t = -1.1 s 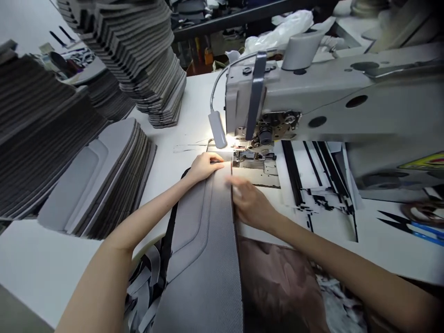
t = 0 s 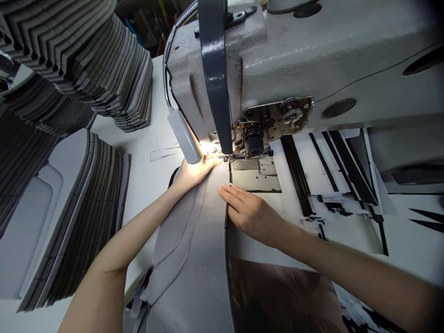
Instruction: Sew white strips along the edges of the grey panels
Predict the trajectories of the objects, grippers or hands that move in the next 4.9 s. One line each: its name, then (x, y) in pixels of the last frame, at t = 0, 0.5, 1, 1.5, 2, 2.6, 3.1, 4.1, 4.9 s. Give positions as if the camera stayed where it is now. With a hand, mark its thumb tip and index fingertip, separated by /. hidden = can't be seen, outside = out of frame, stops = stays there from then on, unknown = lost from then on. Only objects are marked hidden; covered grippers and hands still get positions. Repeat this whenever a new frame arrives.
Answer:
black-backed panel with orange edge strip: hidden hidden (166, 214) (165, 207) (165, 206) (166, 201) (167, 203) hidden hidden
long grey padded panel: (194, 254) (194, 265) (195, 260) (193, 265) (194, 263) (188, 266) (189, 262) (194, 235) (194, 197)
white strip with black edge: hidden hidden hidden (338, 171) (297, 214) (235, 279) (227, 262) (228, 227) (226, 198)
left hand: (218, 160)/(215, 159) (222, 185)/(230, 182) (217, 181)/(230, 176) (216, 182)/(228, 177) (216, 182)/(231, 176) (213, 185)/(228, 175) (223, 189)/(233, 180) (227, 183)/(232, 181) (226, 177)/(231, 177)
right hand: (231, 204)/(227, 208) (230, 203)/(229, 209) (292, 167)/(293, 167) (345, 156)/(336, 155) unknown

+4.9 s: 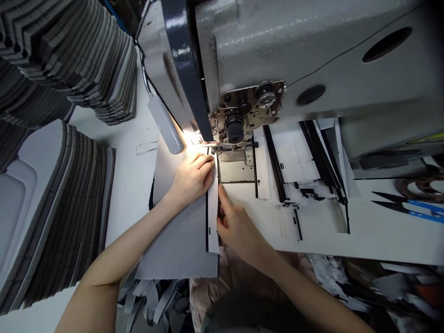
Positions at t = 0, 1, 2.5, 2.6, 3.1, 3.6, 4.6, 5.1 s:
long grey padded panel: (182, 190) (178, 165) (176, 158) (174, 159) (174, 161) (167, 162) (163, 153) (162, 154)
white strip with black edge: (213, 190) (214, 161) (213, 157) (214, 157) (213, 160) (213, 158) hidden hidden
left hand: (213, 169)/(218, 169) (214, 176)/(217, 175) (214, 176)/(217, 177) (213, 177)/(218, 177) (209, 182)/(219, 180) (207, 170)/(218, 168) (203, 157)/(211, 155) (202, 154)/(210, 156)
right hand: (217, 217)/(218, 184) (221, 204)/(225, 168) (220, 184)/(219, 183) (222, 187)/(221, 194) (222, 191)/(219, 196) (224, 184)/(215, 182) (225, 175)/(213, 168) (223, 177)/(212, 168)

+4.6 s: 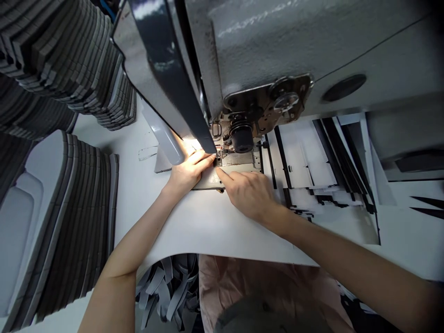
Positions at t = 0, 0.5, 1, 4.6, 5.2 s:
orange fabric strip: hidden hidden hidden (227, 297) (202, 246)
short grey padded panel with black back: (26, 208) (26, 208) (26, 208) (46, 202) (187, 250)
left hand: (207, 161)/(215, 158) (205, 158)/(214, 159) (188, 153)/(195, 144) outside/(14, 254) (157, 219)/(170, 210)
right hand: (231, 180)/(218, 171) (230, 181)/(217, 171) (227, 189)/(223, 184) (221, 299)/(203, 278) (201, 243)/(183, 217)

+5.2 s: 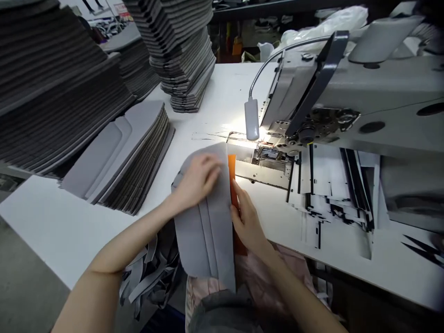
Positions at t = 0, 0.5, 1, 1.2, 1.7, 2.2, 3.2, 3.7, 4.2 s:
orange fabric strip: (236, 205) (244, 203) (247, 224) (248, 223) (251, 224) (255, 219) (248, 234) (249, 222) hidden
short grey padded panel with black back: (205, 217) (214, 222) (217, 224) (218, 221) (221, 213) (226, 208) (222, 220) (220, 218) (219, 220)
white strip with black edge: hidden hidden hidden hidden hidden hidden (320, 171) (266, 221) (251, 229)
left hand: (220, 168)/(224, 170) (237, 155)/(235, 152) (247, 164)/(241, 155) (249, 165)/(240, 156) (251, 161)/(243, 151) unknown
right hand: (234, 204)/(230, 179) (238, 202)/(240, 174) (243, 199)/(235, 184) (244, 201)/(236, 184) (247, 197)/(241, 181) (254, 192)/(247, 177) (315, 174)/(318, 176) (261, 234)/(261, 253) (263, 172)/(255, 172)

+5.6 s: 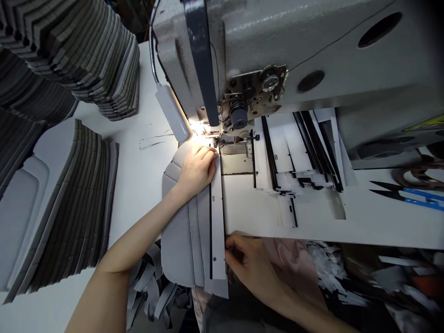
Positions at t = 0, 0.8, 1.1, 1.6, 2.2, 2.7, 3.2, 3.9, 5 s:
short grey padded panel with black back: (189, 220) (192, 208) (192, 204) (189, 187) (186, 171) (186, 160) (186, 153) (188, 154) (193, 135)
white strip with black edge: (217, 213) (219, 203) (218, 198) (215, 183) (215, 168) (215, 151) (215, 148) (216, 153) (215, 145)
left hand: (213, 161)/(219, 160) (217, 196)/(227, 181) (215, 187)/(226, 173) (212, 172)/(222, 161) (211, 171)/(221, 161) (212, 166)/(222, 158) (213, 167)/(223, 158) (215, 177)/(219, 179) (209, 152)/(219, 152)
right hand: (227, 250)/(227, 257) (230, 256)/(225, 219) (230, 248)/(221, 212) (222, 236)/(215, 201) (213, 220)/(216, 187) (219, 208)/(217, 181) (222, 191)/(217, 177) (228, 191)/(227, 202) (235, 169)/(219, 164)

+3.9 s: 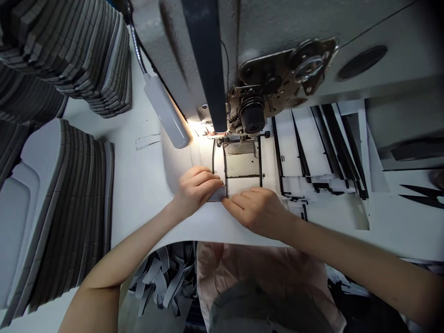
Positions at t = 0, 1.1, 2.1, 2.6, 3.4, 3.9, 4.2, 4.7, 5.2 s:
short grey padded panel with black back: (189, 157) (193, 136) (197, 132) (195, 130) (158, 131) hidden (158, 261) (125, 238) (139, 268)
white strip with black edge: (219, 155) (219, 146) hidden hidden (169, 117) hidden hidden hidden hidden
long grey padded panel: hidden hidden hidden hidden hidden hidden hidden (172, 282) (188, 273)
left hand: (219, 184)/(224, 185) (211, 155)/(222, 154) (208, 147)/(216, 146) (209, 147)/(216, 146) (179, 164)/(183, 161) unknown
right hand: (234, 199)/(233, 209) (241, 173)/(222, 166) (233, 169)/(220, 155) (233, 169)/(220, 155) (231, 190)/(223, 180) unknown

